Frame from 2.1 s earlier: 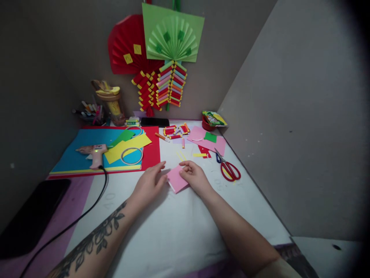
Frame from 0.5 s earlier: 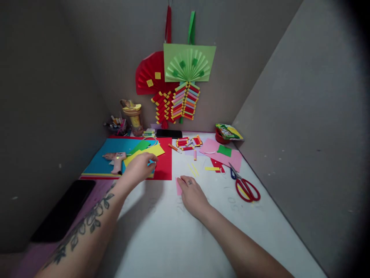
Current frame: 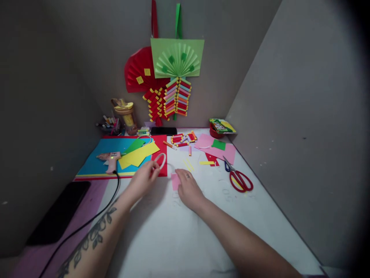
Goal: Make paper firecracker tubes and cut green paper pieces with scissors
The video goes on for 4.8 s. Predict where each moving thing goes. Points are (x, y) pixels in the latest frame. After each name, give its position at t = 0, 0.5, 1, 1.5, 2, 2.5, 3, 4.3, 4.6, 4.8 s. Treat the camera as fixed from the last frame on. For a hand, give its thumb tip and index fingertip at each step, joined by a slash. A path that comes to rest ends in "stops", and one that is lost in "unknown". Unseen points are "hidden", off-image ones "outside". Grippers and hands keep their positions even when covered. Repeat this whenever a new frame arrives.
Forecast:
thin white tape roll: (160, 162) (179, 183) (178, 185) (172, 179) (167, 175) (162, 170) (148, 164) stops
left hand: (159, 169)/(158, 171) (175, 185)/(179, 188) (173, 188)/(176, 192) (171, 192)/(178, 188) (169, 188)/(173, 186) (165, 181)/(168, 179) (163, 177)/(166, 169) (175, 186)/(177, 185) stops
right hand: (182, 185)/(174, 171) (187, 177)/(183, 176) (187, 179)/(183, 177) (188, 181)/(183, 178) (187, 182)/(185, 182) (185, 182)/(186, 186) (190, 175)/(193, 176) (188, 188)/(191, 185) stops

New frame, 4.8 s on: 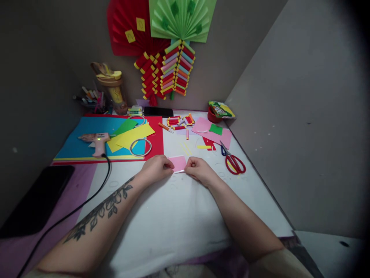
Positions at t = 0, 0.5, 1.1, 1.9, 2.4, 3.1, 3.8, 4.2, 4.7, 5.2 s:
pink paper square: (179, 164) (179, 164) (179, 164) (180, 162) (182, 163) (186, 169) (176, 184) (179, 192) (185, 181) (183, 173)
left hand: (172, 170)/(173, 168) (171, 170)/(173, 168) (171, 170)/(173, 168) (170, 171)/(172, 169) (171, 167)/(171, 165) (173, 162)/(170, 162) (162, 166)/(162, 166) (167, 172)/(166, 170) (164, 169)/(164, 164) (162, 169)/(161, 173)
right hand: (186, 171)/(189, 169) (186, 169)/(189, 170) (189, 169)/(189, 171) (186, 176)/(175, 173) (196, 174)/(186, 172) (192, 170)/(186, 170) (187, 163)/(185, 165) (182, 169)/(184, 171) (179, 165)/(180, 167) (178, 164)/(177, 161)

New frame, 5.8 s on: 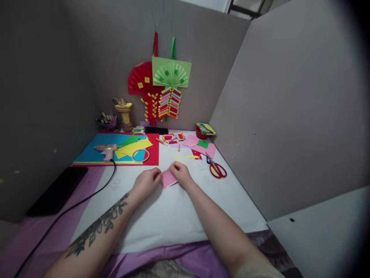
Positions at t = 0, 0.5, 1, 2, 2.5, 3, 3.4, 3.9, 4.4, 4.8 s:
pink paper square: (168, 178) (167, 181) (167, 179) (169, 171) (168, 171) (170, 170) (170, 169) (164, 163) stops
left hand: (160, 175)/(161, 178) (159, 177)/(159, 180) (160, 175)/(160, 179) (160, 169)/(160, 173) (158, 169)/(158, 174) (160, 170)/(159, 173) (160, 170)/(159, 173) (155, 163)/(155, 168) stops

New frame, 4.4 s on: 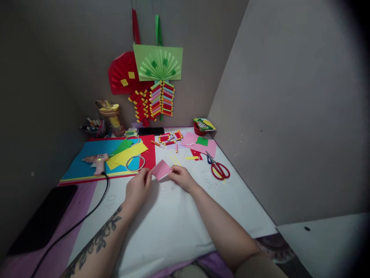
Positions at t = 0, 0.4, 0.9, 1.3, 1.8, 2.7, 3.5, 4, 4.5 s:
left hand: (151, 173)/(150, 174) (152, 173)/(152, 175) (158, 177)/(155, 176) (158, 181)/(156, 184) (161, 183)/(159, 186) (157, 179)/(157, 182) (156, 179)/(155, 185) (157, 181)/(155, 188) (158, 180)/(155, 188)

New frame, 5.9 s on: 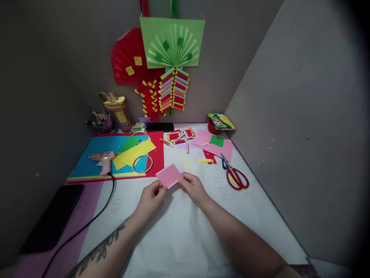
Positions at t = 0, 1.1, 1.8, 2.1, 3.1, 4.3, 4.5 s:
pink paper square: (169, 176) (166, 176) (168, 176) (169, 176) (161, 167) (154, 169) (154, 169)
white tape backing strip: hidden hidden hidden hidden (199, 163) (185, 174) (184, 176)
left hand: (166, 187)/(166, 192) (169, 188)/(169, 192) (170, 187)/(171, 190) (171, 186)/(173, 189) (160, 178)/(159, 181) (153, 181)/(153, 186) (153, 181)/(153, 186)
right hand: (179, 178)/(180, 186) (174, 185)/(170, 188) (175, 185)/(171, 188) (174, 186)/(171, 187) (202, 166)/(201, 167) (190, 172)/(190, 175) (189, 173)/(188, 177)

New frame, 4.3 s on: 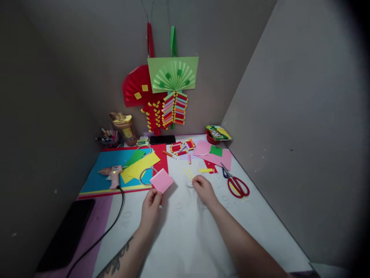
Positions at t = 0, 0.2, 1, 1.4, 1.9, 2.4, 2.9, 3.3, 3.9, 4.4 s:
pink paper square: (162, 181) (162, 181) (160, 182) (163, 181) (183, 197) (181, 200) (182, 200) (184, 202) (181, 192) (174, 192)
white tape backing strip: (190, 185) (189, 187) (190, 185) (194, 172) stops
left hand: (161, 192)/(161, 197) (161, 192)/(162, 197) (159, 192)/(160, 196) (162, 192)/(163, 198) (176, 201)/(175, 202) (171, 198)/(171, 200) (173, 198)/(172, 201) (175, 200)/(175, 203) (174, 196)/(173, 197) (176, 202)/(179, 201)
right hand: (194, 182)/(194, 185) (193, 183)/(193, 187) (195, 183)/(195, 187) (198, 181)/(198, 175) (184, 188)/(184, 185) (183, 190)/(183, 185) (186, 187)/(185, 183) (187, 188)/(185, 182) (186, 193)/(182, 190) (182, 200)/(177, 200)

